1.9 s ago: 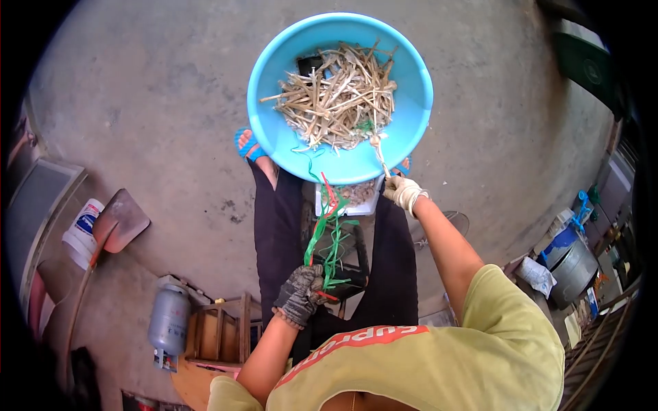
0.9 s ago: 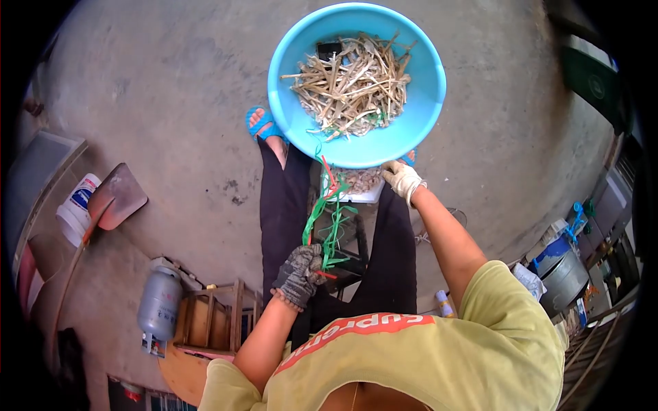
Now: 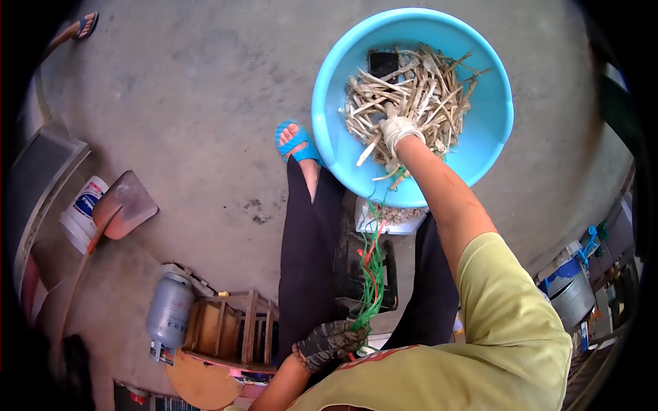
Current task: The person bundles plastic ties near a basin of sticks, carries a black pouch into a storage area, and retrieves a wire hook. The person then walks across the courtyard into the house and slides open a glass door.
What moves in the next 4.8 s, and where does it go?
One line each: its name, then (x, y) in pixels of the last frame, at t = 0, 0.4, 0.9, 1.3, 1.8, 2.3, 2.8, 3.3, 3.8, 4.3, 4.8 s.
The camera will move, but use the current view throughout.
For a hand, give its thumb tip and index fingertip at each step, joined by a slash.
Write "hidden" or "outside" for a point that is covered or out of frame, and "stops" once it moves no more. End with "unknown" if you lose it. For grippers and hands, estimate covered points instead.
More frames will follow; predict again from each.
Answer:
bundle of green and red plastic ties: (370, 275) (391, 283) (369, 292) (385, 380) outside hidden hidden hidden hidden hidden hidden
left hand: (353, 347)/(363, 336) (370, 337)/(378, 332) (355, 318)/(361, 316) (375, 383)/(387, 374) outside outside outside/(258, 403) unknown
right hand: (382, 122)/(388, 108) (430, 147)/(434, 143) (464, 159)/(457, 135) (406, 375)/(373, 382) unknown

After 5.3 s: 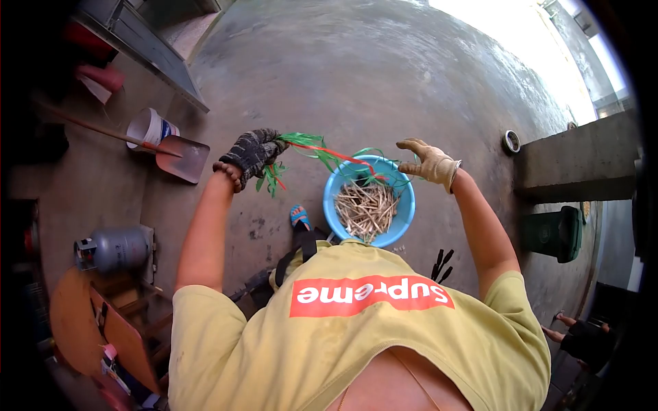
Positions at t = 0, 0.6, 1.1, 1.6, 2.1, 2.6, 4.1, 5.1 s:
bundle of green and red plastic ties: (305, 147) (304, 150) (298, 153) (294, 160) (291, 154) (282, 149) (248, 151) (170, 137)
left hand: (284, 144)/(283, 144) (287, 155)/(289, 145) (275, 160)/(279, 148) (271, 160)/(277, 151) (268, 152)/(268, 145) (255, 145)/(257, 139) (240, 147)/(244, 139) (167, 140)/(168, 131)
right hand: (398, 165)/(399, 148) (330, 150)/(324, 154) (321, 151)/(320, 154) (317, 142)/(313, 145) (322, 148)/(326, 159) (336, 148)/(340, 162) (248, 154)/(253, 148) (166, 141)/(154, 130)

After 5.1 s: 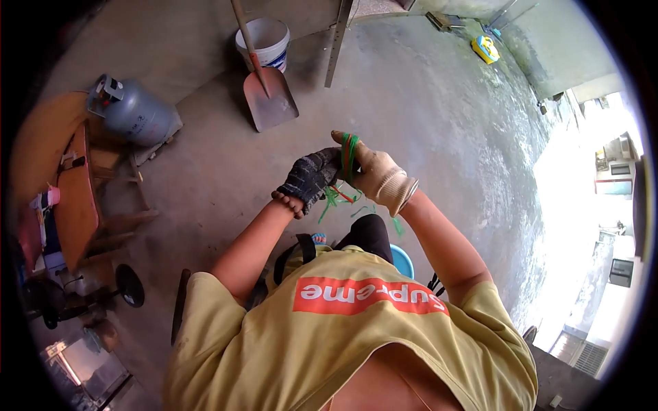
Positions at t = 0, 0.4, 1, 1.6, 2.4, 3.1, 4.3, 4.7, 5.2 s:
bundle of green and red plastic ties: (347, 170) (321, 133) (315, 118) (211, 98) (155, 100) (155, 73) (133, 86) (132, 81) (124, 77)
left hand: (340, 167)/(345, 154) (323, 134)/(321, 123) (300, 109)/(300, 107) (206, 103)/(204, 101) (165, 104)/(164, 109) (161, 77)/(160, 81) (127, 84)/(129, 84) (123, 84)/(125, 84) (108, 95)/(112, 95)
right hand: (342, 173)/(337, 138) (330, 127)/(323, 114) (314, 101)/(306, 96) (212, 101)/(216, 96) (156, 99)/(153, 100) (165, 66)/(167, 65) (131, 81)/(131, 78) (137, 77)/(141, 74) (126, 67)/(131, 67)

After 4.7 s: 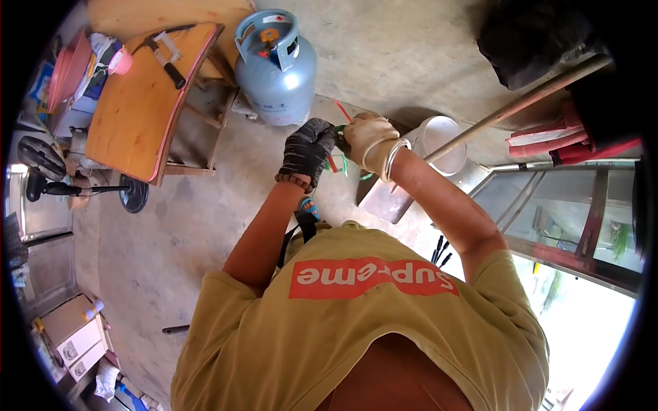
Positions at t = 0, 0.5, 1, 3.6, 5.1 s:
bundle of green and red plastic ties: (340, 142) (336, 125) (328, 124) hidden hidden
left hand: (328, 134)/(328, 131) (294, 113)/(297, 116) (317, 116)/(320, 116) (247, 41)/(257, 34) (383, 132)/(378, 137)
right hand: (350, 146)/(354, 140) (354, 119)/(356, 120) (327, 112)/(324, 107) (319, 31)/(318, 27) (321, 301)/(314, 298)

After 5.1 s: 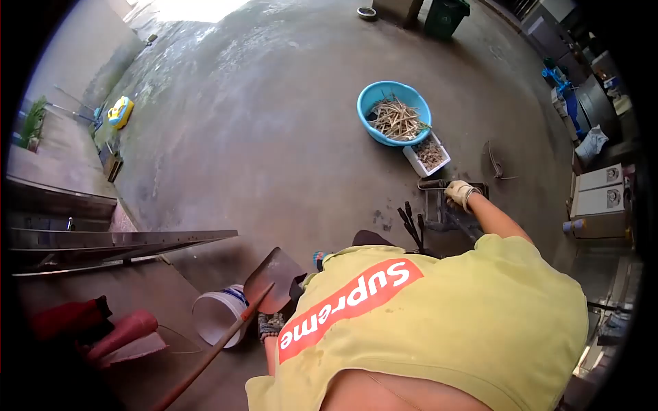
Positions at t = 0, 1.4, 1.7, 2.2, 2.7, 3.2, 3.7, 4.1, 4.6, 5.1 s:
metal wire hook: hidden (387, 98) (418, 77) (452, 68) (476, 63) (493, 61) (505, 60) (506, 68) (515, 67) (522, 67)
left hand: (260, 317)/(265, 312) (219, 57)/(220, 58) (291, 31)/(290, 35) unknown
right hand: (444, 192)/(446, 198) (398, 101)/(396, 102) (424, 79)/(422, 81) unknown

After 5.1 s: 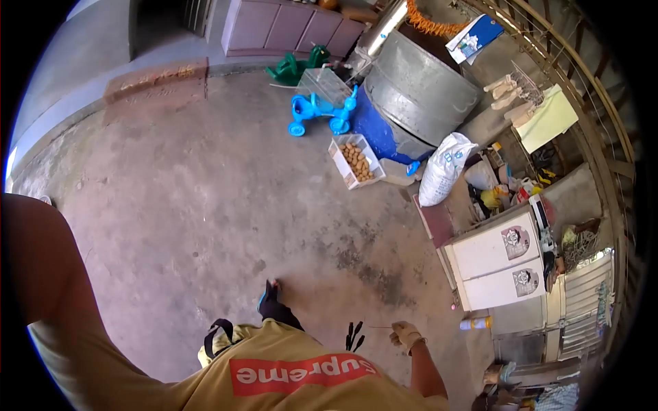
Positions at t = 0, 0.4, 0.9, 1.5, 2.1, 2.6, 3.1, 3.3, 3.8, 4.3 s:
metal wire hook: (380, 328) (386, 195) (374, 78) (365, 53) (339, 31) (321, 17) (308, 16) (307, 14) (313, 12) hidden
right hand: (392, 325)/(390, 328) (399, 189)/(395, 187) (390, 86)/(389, 85) (378, 57)/(377, 57) (352, 32)/(350, 33) (333, 16)/(331, 16) (318, 12)/(314, 14) (314, 13)/(312, 15) (318, 11)/(317, 12) (327, 3)/(327, 3)

